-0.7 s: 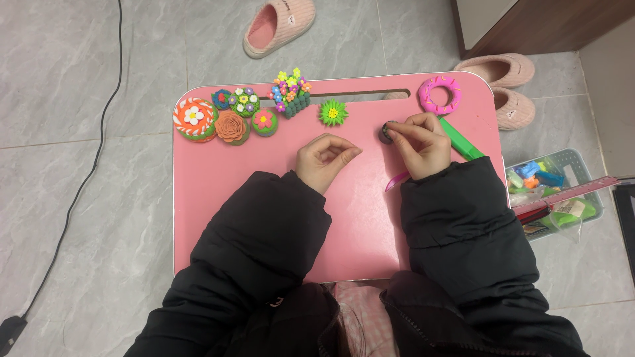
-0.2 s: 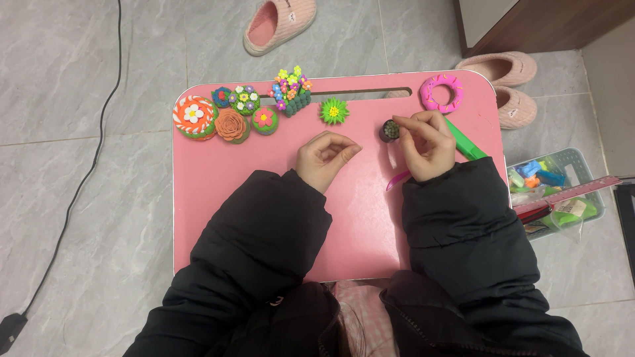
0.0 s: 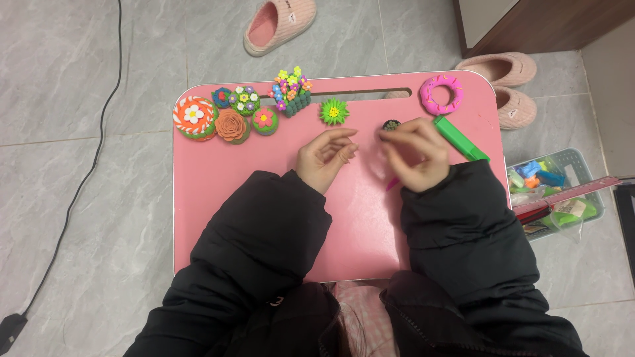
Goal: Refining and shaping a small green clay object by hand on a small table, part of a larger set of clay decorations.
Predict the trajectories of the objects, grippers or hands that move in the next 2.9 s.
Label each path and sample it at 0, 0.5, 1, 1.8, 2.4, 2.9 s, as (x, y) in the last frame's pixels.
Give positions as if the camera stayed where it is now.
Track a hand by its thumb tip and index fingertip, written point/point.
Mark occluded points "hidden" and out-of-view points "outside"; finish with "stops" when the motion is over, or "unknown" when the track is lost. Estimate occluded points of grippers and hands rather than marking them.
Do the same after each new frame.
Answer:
left hand: (355, 147)/(355, 135) (353, 148)/(362, 140) (360, 151)/(360, 137) (387, 152)/(390, 106) (389, 148)/(385, 110) (387, 148)/(386, 114)
right hand: (382, 144)/(381, 133) (375, 147)/(374, 144) (409, 120)/(414, 114) (415, 119)/(422, 110) (395, 137)/(397, 130) (422, 125)/(420, 116)

